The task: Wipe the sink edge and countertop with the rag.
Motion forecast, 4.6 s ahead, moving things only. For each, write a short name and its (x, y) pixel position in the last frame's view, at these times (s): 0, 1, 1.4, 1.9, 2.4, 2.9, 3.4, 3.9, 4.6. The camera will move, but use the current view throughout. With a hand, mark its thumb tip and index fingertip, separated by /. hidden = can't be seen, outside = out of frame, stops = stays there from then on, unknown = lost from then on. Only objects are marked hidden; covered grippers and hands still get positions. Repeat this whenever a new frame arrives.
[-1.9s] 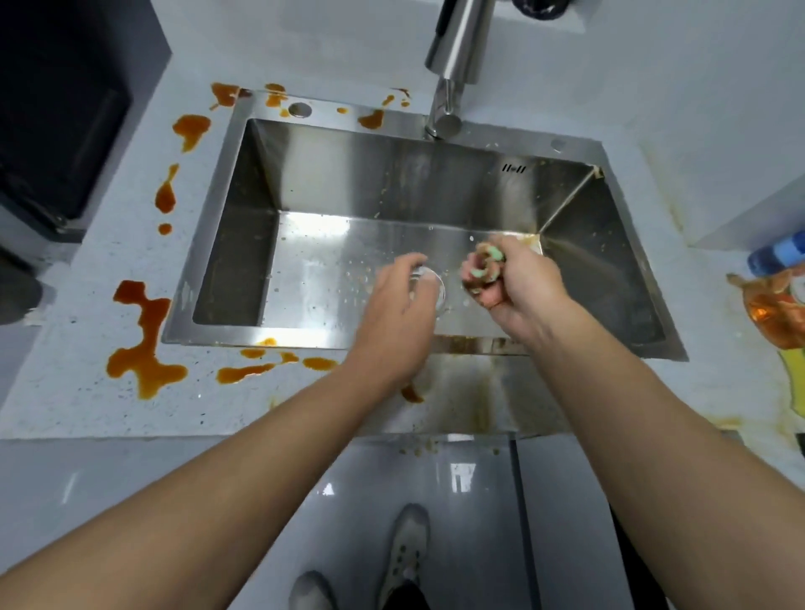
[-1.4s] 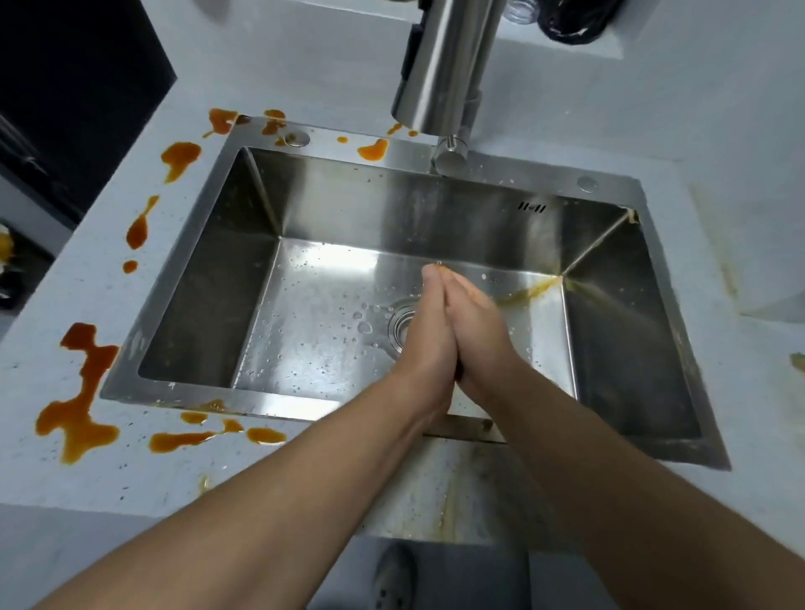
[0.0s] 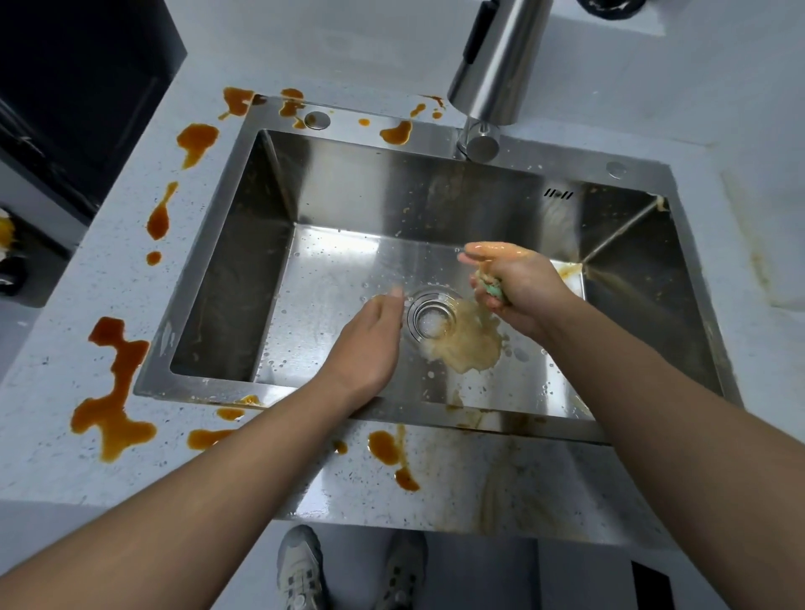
pink and green rag: (491, 287) (500, 281) (469, 327) (475, 410) (560, 495) (564, 482) (578, 489) (495, 443) (400, 448)
left hand: (395, 284)/(409, 303) (417, 339)/(407, 359) (467, 359)/(466, 321) (448, 386)/(445, 406) (622, 591)/(578, 446) (514, 462)/(507, 475) (398, 422)/(395, 403) (363, 435)/(362, 409) (334, 435)/(346, 404)
right hand: (481, 276)/(464, 256) (482, 306)/(479, 285) (464, 326)/(461, 304) (502, 417)/(495, 400) (582, 464)/(555, 470) (617, 465)/(557, 456) (564, 518)/(611, 541) (499, 473)/(485, 418) (373, 507)/(375, 428)

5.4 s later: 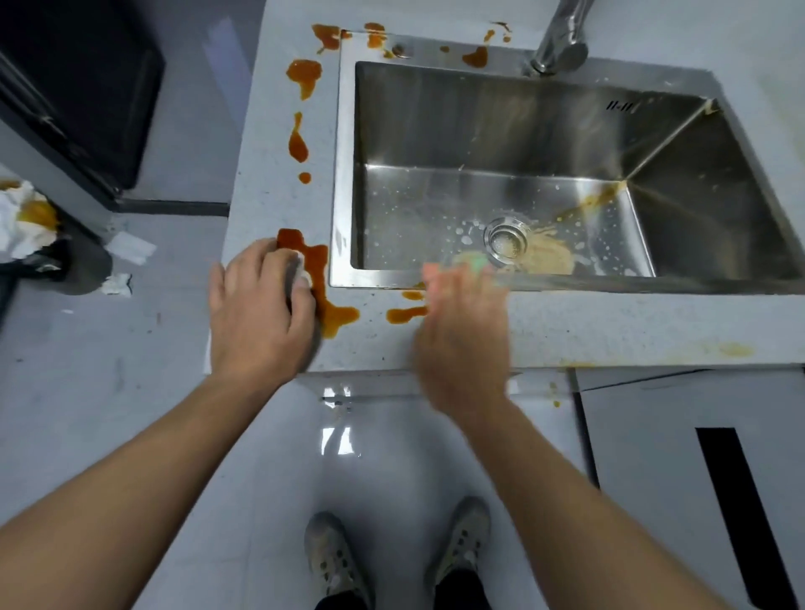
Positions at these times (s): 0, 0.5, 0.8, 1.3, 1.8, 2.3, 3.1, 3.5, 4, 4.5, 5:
pink and green rag: (458, 274) (369, 291) (327, 293) (321, 250) (271, 216) (236, 255) (293, 113) (287, 101) (293, 67) (290, 74) (302, 53)
left hand: (298, 274)/(294, 259) (269, 274)/(281, 257) (251, 273)/(264, 247) (214, 258)/(232, 241) (206, 255)/(230, 239) (176, 229)/(195, 216) (243, 153)/(251, 155) (263, 132)/(265, 132) (266, 120)/(270, 133) (268, 114)/(254, 112) (275, 31)/(279, 44)
right hand: (446, 316)/(450, 266) (348, 337)/(357, 281) (349, 338)/(318, 273) (311, 284)/(313, 245) (264, 248)/(273, 204) (226, 311)/(232, 254) (284, 140)/(292, 103) (278, 131)/(276, 95) (293, 89)/(283, 57) (298, 108)/(281, 73) (298, 93)/(294, 59)

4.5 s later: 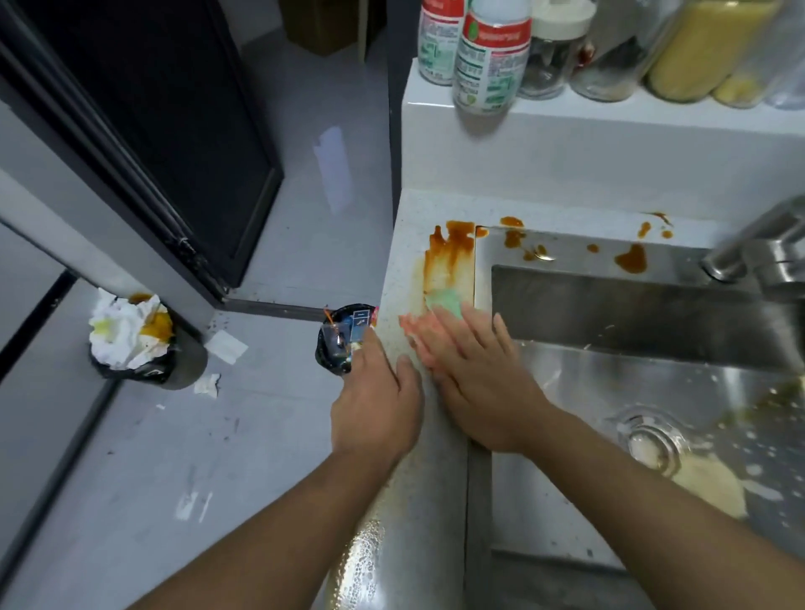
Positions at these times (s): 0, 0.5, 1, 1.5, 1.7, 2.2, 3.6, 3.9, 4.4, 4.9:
pink and green rag: (431, 317) (442, 284) (441, 225) (429, 207) (466, 213) (515, 207) (657, 218) (667, 220) (657, 223) (639, 222)
left hand: (400, 354)/(381, 332) (421, 274)/(413, 255) (429, 287)/(419, 258) (437, 304)/(420, 267) (434, 302)/(419, 268) (434, 300)/(420, 268) (496, 265)/(477, 242) stops
right hand: (437, 359)/(421, 312) (435, 330)/(432, 285) (444, 255)/(436, 229) (432, 225)/(417, 203) (457, 230)/(454, 210) (497, 213)/(505, 203) (638, 232)/(662, 211) (648, 233)/(675, 214) (662, 234)/(659, 230) (639, 233)/(625, 225)

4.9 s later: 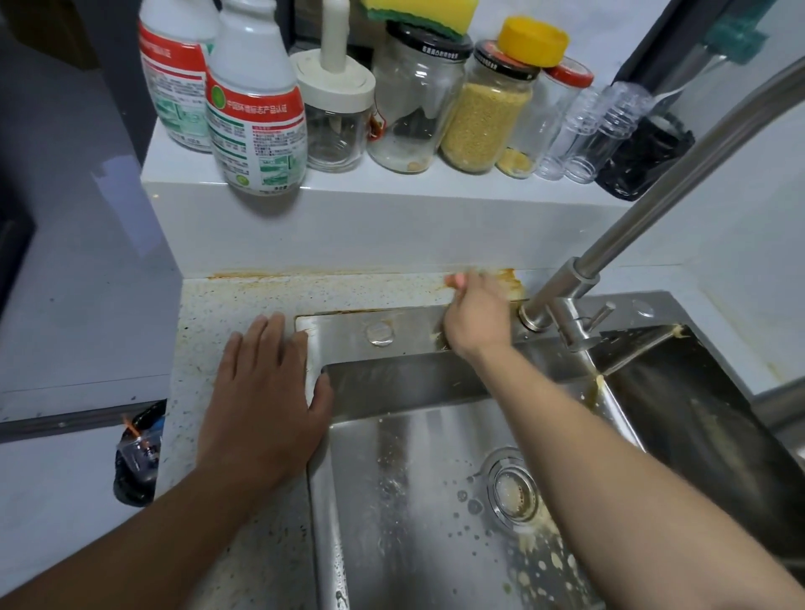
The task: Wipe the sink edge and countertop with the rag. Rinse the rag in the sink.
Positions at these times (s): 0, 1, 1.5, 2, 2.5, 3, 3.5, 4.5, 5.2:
pink and green rag: (460, 282) (573, 518) (602, 515) (597, 536) (567, 527) (547, 493) (565, 515) (564, 507) (574, 534)
left hand: (320, 376)/(298, 341) (487, 410)/(508, 406) (620, 315)/(610, 309) (578, 480)/(584, 491) (554, 502)/(545, 501) (555, 478)/(591, 496) (545, 490)/(552, 495) (542, 491)/(541, 506) (568, 506)/(553, 471)
right hand: (463, 294)/(449, 284) (590, 479)/(530, 475) (604, 473)/(572, 485) (584, 498)/(581, 501) (569, 508)/(555, 514) (557, 486)/(527, 494) (582, 481)/(568, 491) (592, 500)/(597, 507) (569, 494)/(548, 512)

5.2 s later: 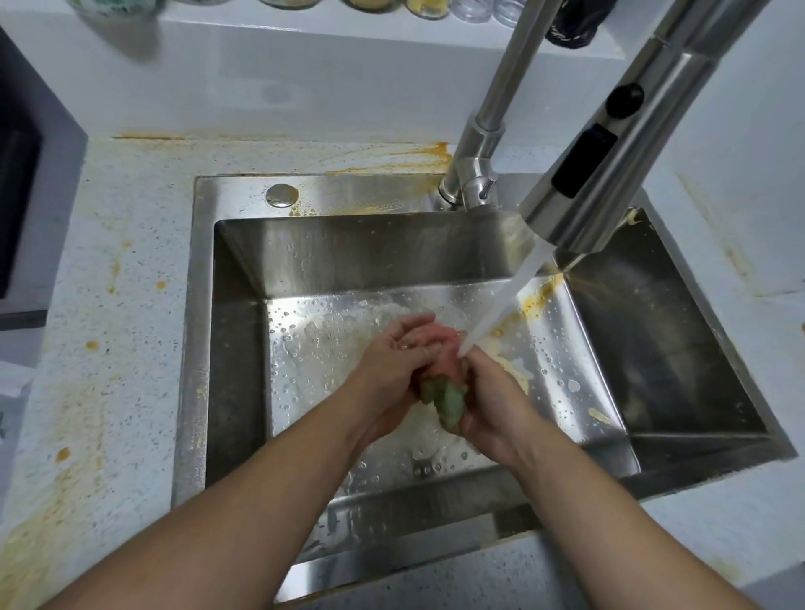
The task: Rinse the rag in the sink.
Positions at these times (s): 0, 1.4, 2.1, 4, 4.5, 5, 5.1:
pink and green rag: (443, 375) hidden hidden hidden (461, 334) (450, 350) (448, 354)
left hand: (442, 352)/(437, 325) (445, 330)/(464, 345) (449, 350)/(479, 363) (451, 341)/(489, 348) (454, 343)/(480, 346) (438, 317)/(473, 344) (432, 319)/(466, 344)
right hand: (442, 341)/(419, 355) (428, 333)/(409, 336) (442, 358)/(428, 363) (448, 326)/(438, 338) (450, 336)/(428, 339) (437, 338)/(413, 330) (451, 331)/(440, 340)

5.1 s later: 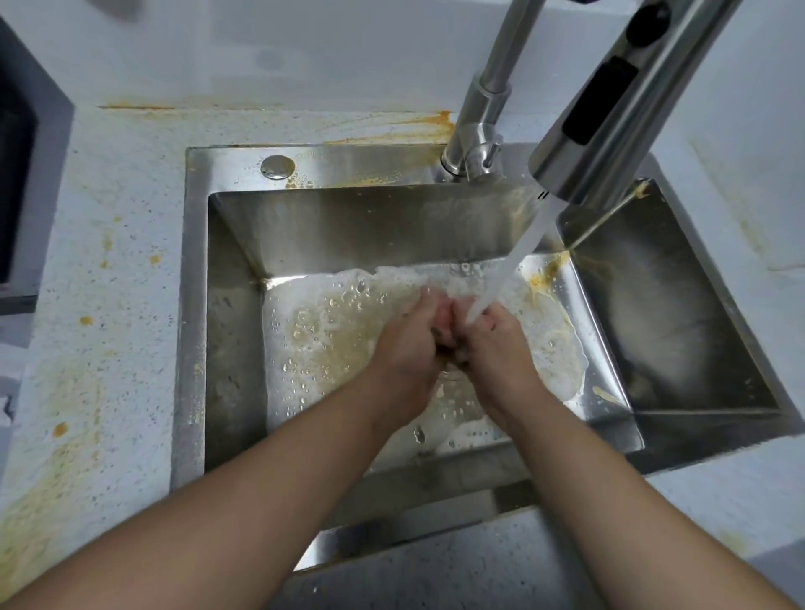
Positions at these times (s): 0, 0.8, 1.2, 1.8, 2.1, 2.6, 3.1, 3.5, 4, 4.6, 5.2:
pink and green rag: (450, 330) (458, 340) (465, 303) hidden hidden hidden hidden (459, 324) (455, 356) (466, 352) hidden
left hand: (433, 293)/(469, 319) (407, 289)/(444, 320) (441, 300)/(484, 303) (443, 294)/(475, 314) (441, 292)/(454, 300) (463, 296)/(484, 321) (459, 278)/(466, 298) (369, 298)/(409, 311) (429, 323)/(453, 342) (462, 315)/(483, 325) (459, 316)/(488, 333)
right hand: (453, 307)/(441, 316) (460, 335)/(447, 326) (443, 308)/(432, 305) (448, 310)/(416, 310) (438, 321)/(409, 324) (455, 303)/(425, 306) (439, 301)/(428, 313) (428, 318)/(434, 328) (453, 317)/(437, 336) (465, 317)/(462, 324) (452, 306)/(429, 318)

